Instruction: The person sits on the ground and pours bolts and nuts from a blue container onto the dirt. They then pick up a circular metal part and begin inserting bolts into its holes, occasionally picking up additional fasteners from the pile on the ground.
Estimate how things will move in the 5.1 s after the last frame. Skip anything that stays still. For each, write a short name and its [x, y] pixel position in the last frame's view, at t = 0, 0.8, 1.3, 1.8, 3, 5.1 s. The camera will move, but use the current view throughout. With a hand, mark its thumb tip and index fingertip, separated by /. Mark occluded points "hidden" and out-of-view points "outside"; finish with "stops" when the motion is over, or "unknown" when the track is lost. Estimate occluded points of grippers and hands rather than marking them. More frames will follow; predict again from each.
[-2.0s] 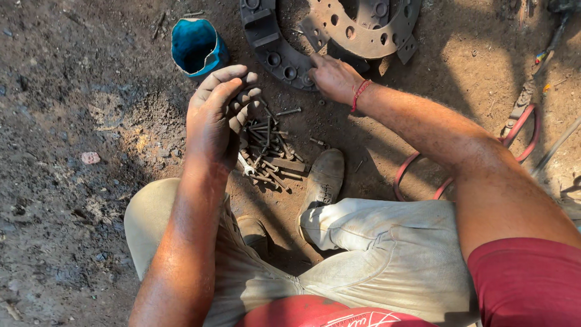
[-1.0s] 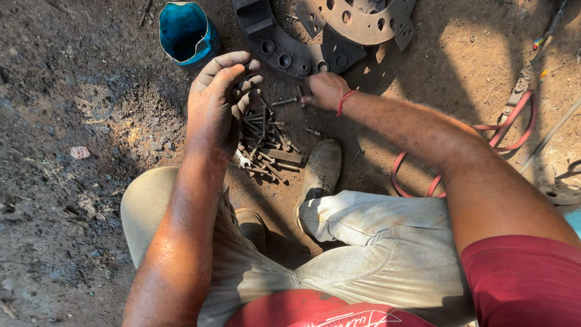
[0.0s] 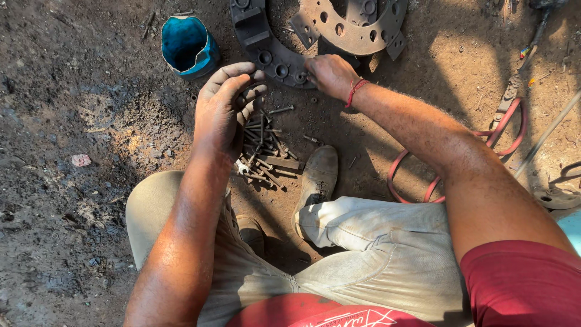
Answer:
left hand: [242, 75]/[249, 66] [241, 75]/[247, 66] [241, 77]/[248, 66] [241, 78]/[248, 67] [241, 78]/[248, 67] [224, 86]/[227, 82]
right hand: [309, 78]/[312, 70] [304, 77]/[304, 70] [309, 78]/[302, 68] [307, 76]/[312, 68] [306, 73]/[302, 62] [256, 95]/[253, 95]

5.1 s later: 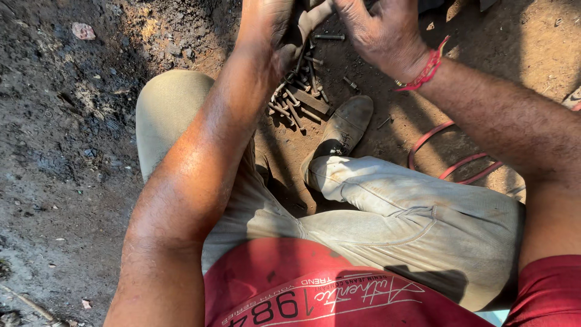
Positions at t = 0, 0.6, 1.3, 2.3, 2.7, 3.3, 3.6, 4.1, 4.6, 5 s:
handful of bolts: hidden hidden hidden [302, 7] outside outside outside outside outside outside
pile of loose bolts: [300, 86] [295, 98] [302, 87] [303, 78] [306, 91] [303, 86] [295, 88] [298, 87] stops
right hand: [340, 1]/[333, 1] [295, 95]/[285, 77] [306, 107]/[298, 97] [294, 107]/[279, 98] [292, 131]/[277, 128] [275, 122]/[266, 116] [305, 92]/[288, 72] [300, 57]/[292, 44] [321, 88]/[325, 87] [363, 52]/[358, 47]

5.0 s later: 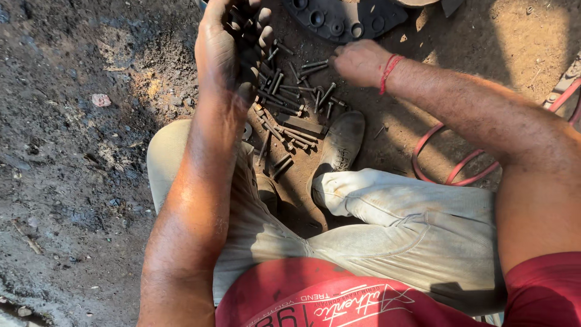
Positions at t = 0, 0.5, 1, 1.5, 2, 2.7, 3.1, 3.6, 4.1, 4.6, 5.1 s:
handful of bolts: [243, 25] [255, 37] hidden hidden hidden [259, 26] [257, 16] [262, 12] [266, 3] [264, 9] [280, 21]
flat metal bar: [304, 125] [289, 121] [301, 116] stops
left hand: outside outside/[254, 1] [217, 37]/[243, 40] [209, 62]/[234, 63] [214, 57]/[240, 57] outside outside outside outside outside outside
right hand: [342, 69]/[337, 65] [311, 122]/[287, 127] [326, 97]/[332, 96] [317, 157]/[299, 154] [307, 150]/[273, 153] [370, 65]/[358, 56] [372, 100]/[366, 90] [368, 102]/[364, 92] [365, 103]/[362, 99] [354, 106]/[352, 99] [353, 113]/[348, 106]

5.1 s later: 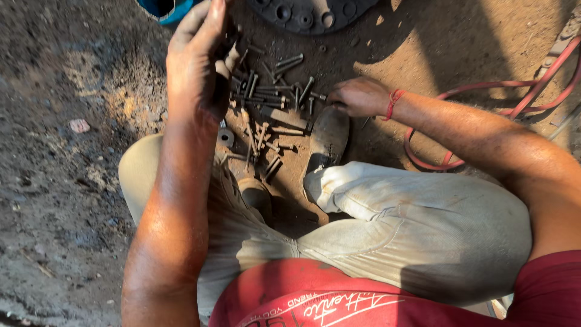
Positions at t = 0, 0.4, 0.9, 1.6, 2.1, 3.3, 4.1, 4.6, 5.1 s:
handful of bolts: [227, 38] [228, 25] [227, 36] [202, 31] [137, 44] [193, 33] [194, 39] [205, 40] [200, 49]
left hand: [216, 4]/[222, 1] [220, 9]/[227, 3] [215, 17]/outside [172, 8]/outside [97, 27]/[112, 15] [161, 8]/[181, 1] [161, 13]/[186, 9] [171, 14]/[190, 11] [180, 19]/[190, 22]

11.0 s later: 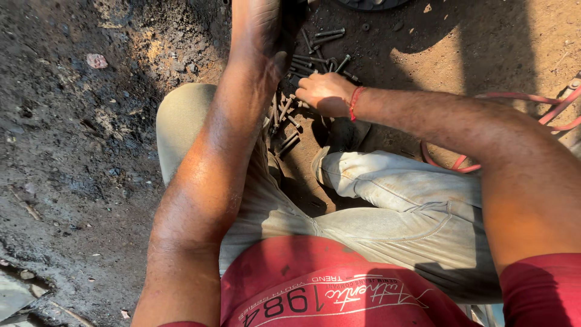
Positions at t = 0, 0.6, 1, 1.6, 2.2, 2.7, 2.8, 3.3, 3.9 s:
handful of bolts: hidden [289, 1] [285, 5] [295, 12] [302, 14] stops
long rusty bolt: hidden [306, 114] outside outside outside outside outside outside outside
right hand: [313, 101]/[306, 96] [331, 99]/[330, 93] outside/[372, 0] [356, 13]/[347, 6] outside outside outside outside outside

